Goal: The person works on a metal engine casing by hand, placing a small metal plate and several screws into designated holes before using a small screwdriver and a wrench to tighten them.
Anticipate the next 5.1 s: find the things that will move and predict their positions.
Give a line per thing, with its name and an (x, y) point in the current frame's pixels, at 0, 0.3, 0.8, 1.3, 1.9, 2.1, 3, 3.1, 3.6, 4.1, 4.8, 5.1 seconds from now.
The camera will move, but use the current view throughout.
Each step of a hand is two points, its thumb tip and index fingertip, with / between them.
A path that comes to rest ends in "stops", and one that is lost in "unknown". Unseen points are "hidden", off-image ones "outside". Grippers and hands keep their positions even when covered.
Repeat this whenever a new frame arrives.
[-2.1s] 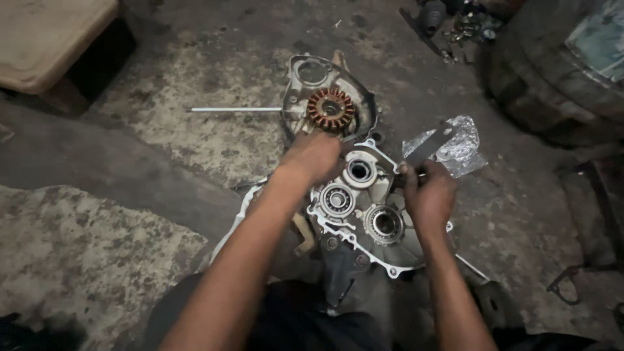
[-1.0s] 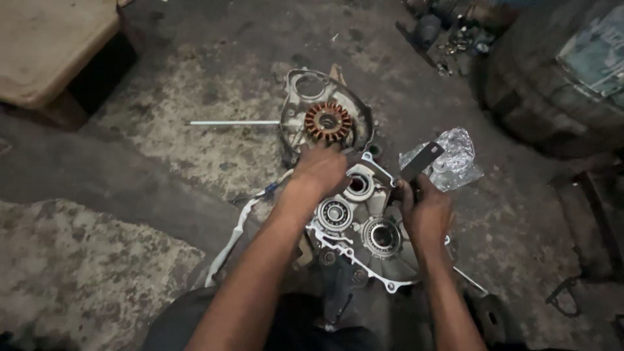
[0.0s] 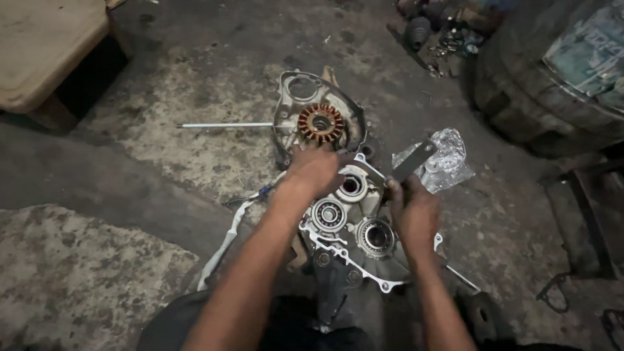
flat metal blade with a hole: (410, 164) (381, 144) (453, 268) (453, 268) (452, 235) (438, 226) hidden hidden hidden hidden (411, 268) (384, 287)
left hand: (342, 179)/(353, 159) (339, 180)/(341, 163) (340, 184)/(336, 166) (343, 187)/(358, 159) (343, 185)/(355, 155) (342, 185)/(356, 156) (343, 186)/(354, 156) (345, 185)/(353, 157) (341, 185)/(355, 157) (338, 186)/(351, 159) stops
right hand: (392, 182)/(402, 183) (370, 162)/(382, 159) (451, 212)/(441, 204) (474, 265)/(477, 257) (462, 236)/(451, 219) (441, 230)/(432, 213) (431, 215)/(430, 203) (431, 214)/(431, 205) (418, 207)/(418, 197) (409, 206)/(413, 194) (413, 285)/(391, 265) (387, 277)/(374, 271)

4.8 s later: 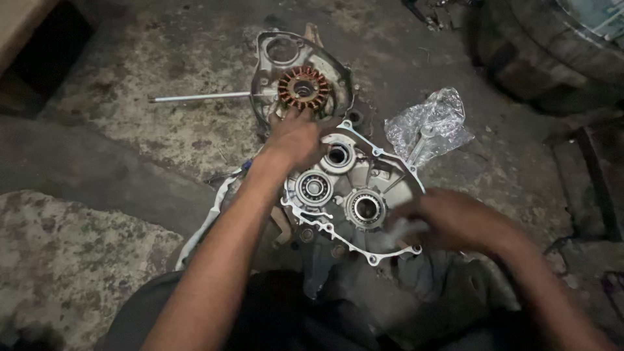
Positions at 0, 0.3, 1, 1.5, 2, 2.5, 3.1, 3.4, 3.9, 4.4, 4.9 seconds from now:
flat metal blade with a hole: (402, 232) (374, 252) (367, 236) (362, 235) (357, 233) (354, 235) hidden hidden hidden hidden (310, 217)
right hand: (404, 249)/(381, 230) (377, 242)/(364, 237) (364, 248)/(351, 230) (357, 241)/(348, 226) (347, 236)/(341, 223) (341, 235)/(337, 223) (331, 234)/(324, 218) (321, 228)/(318, 216) (323, 227)/(304, 217) (320, 224)/(300, 210) (325, 224)/(306, 213)

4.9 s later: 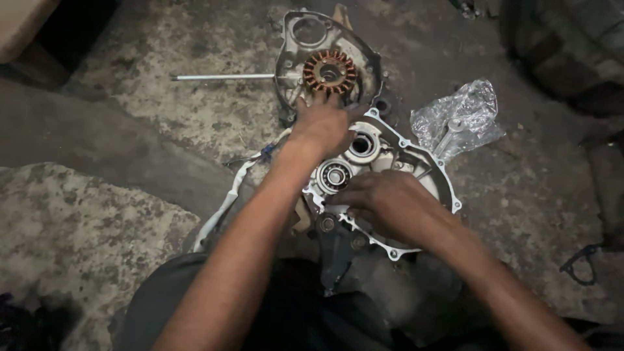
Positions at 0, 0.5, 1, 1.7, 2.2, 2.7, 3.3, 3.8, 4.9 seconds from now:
flat metal blade with a hole: (337, 207) (342, 207) (323, 170) (300, 126) (198, 190) stops
green-handled screwdriver: (469, 242) (469, 242) hidden hidden (533, 122) (388, 167) (380, 187) (390, 190) (352, 127)
left hand: (352, 134)/(365, 107) (352, 134)/(366, 108) (360, 140)/(370, 130) (270, 119)/(268, 110) (328, 124)/(333, 108) (337, 192)/(344, 175) (322, 191)/(348, 174) (342, 221)/(365, 161) (362, 156)/(365, 119)
right hand: (348, 216)/(329, 203) (356, 222)/(341, 192) (398, 188)/(392, 168) (444, 217)/(446, 209) (494, 109)/(497, 119) (414, 128)/(378, 173) (385, 170)/(375, 202) (401, 174)/(388, 197) (507, 92)/(505, 92)

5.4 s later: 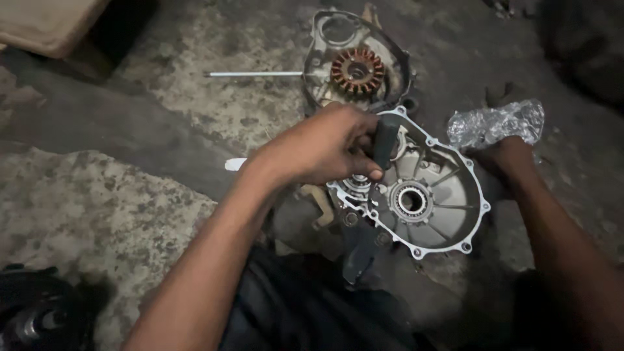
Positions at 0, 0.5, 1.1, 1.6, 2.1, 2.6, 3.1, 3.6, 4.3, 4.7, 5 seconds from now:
green-handled screwdriver: (384, 148) (382, 157) (387, 165) (386, 193) (388, 198) (386, 194) (404, 178) (394, 155) (401, 177) stops
open-ended steel wrench: (478, 143) (504, 145) (586, 159) (481, 215) (514, 166) (502, 168) (493, 170) (537, 165) (512, 171) (472, 189) (508, 156)
crumpled clear plastic bag: (495, 124) (523, 110) (595, 103) (612, 160) stops
left hand: (376, 177)/(371, 155) (369, 182)/(367, 158) (375, 193)/(381, 158) (368, 217)/(390, 180) (373, 216)/(375, 198) (379, 217)/(383, 199) (395, 205)/(396, 179) (399, 179)/(393, 147) (399, 205)/(403, 171) (403, 207)/(397, 171) (405, 205)/(399, 177)
right hand: (467, 155)/(486, 155) (522, 127)/(511, 129) (590, 131)/(587, 136) (481, 198)/(465, 170) (513, 246)/(511, 175) (542, 217)/(548, 192) (491, 216)/(501, 177) (525, 193)/(539, 157) (510, 201)/(517, 163) (480, 220)/(480, 182) (499, 210)/(513, 171)

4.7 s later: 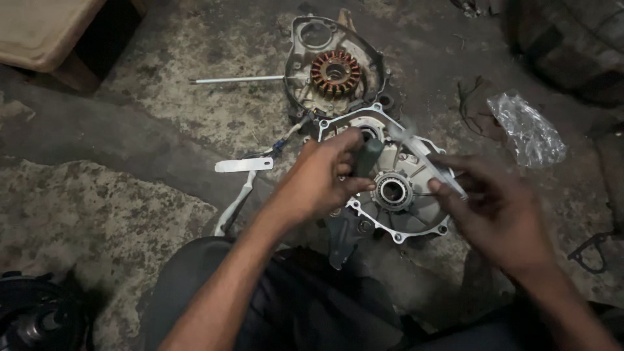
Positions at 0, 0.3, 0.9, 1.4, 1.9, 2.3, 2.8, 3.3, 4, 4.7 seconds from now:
green-handled screwdriver: (367, 162) (368, 162) (371, 162) (359, 141) (353, 145) (345, 135) (347, 142) (348, 144) (338, 137) (313, 110)
open-ended steel wrench: (429, 166) (450, 133) (447, 144) (444, 154) (441, 155) (439, 158) (432, 160) (439, 129) (453, 67) (450, 106)
left hand: (372, 186)/(365, 155) (375, 185)/(368, 161) (380, 182)/(381, 155) (371, 163)/(367, 132) (356, 167)/(357, 134) (352, 157)/(352, 125) (356, 163)/(357, 132) (353, 168)/(362, 133) (341, 168)/(333, 159) (329, 132)/(324, 107)
right hand: (436, 191)/(435, 159) (446, 178)/(456, 145) (454, 181)/(460, 146) (450, 175)/(451, 145) (446, 177)/(447, 148) (443, 178)/(445, 151) (433, 184)/(435, 153) (445, 137)/(445, 110) (428, 108)/(446, 61) (447, 136)/(451, 92)

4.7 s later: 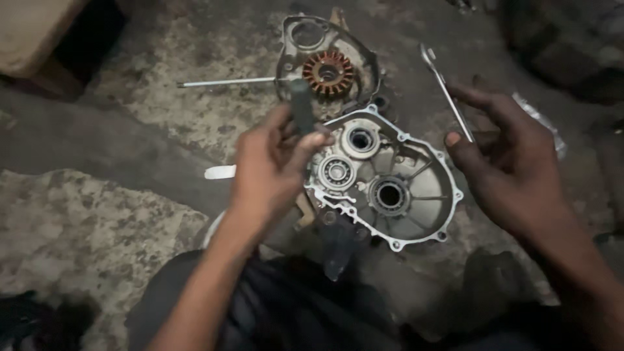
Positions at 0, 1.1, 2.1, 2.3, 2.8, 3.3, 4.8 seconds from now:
flat metal blade with a hole: (221, 173) (221, 173) (221, 173) (221, 173) hidden hidden (322, 182)
green-handled screwdriver: (303, 113) (369, 169) (223, 96) (245, 178) (241, 186) stops
open-ended steel wrench: (451, 105) (400, 159) (457, 117) (457, 127) (484, 147) (491, 178) (491, 178)
left hand: (323, 135)/(317, 108) (370, 192)/(368, 167) (233, 123)/(229, 108) (238, 191)/(228, 167) (252, 164)/(239, 157) (248, 138)/(242, 134) (308, 198)/(307, 191)
right hand: (449, 137)/(453, 89) (430, 176)/(425, 129) (459, 149)/(461, 102) (468, 159)/(464, 118) (493, 174)/(494, 160) (463, 133)/(471, 120) (323, 196)/(333, 184)

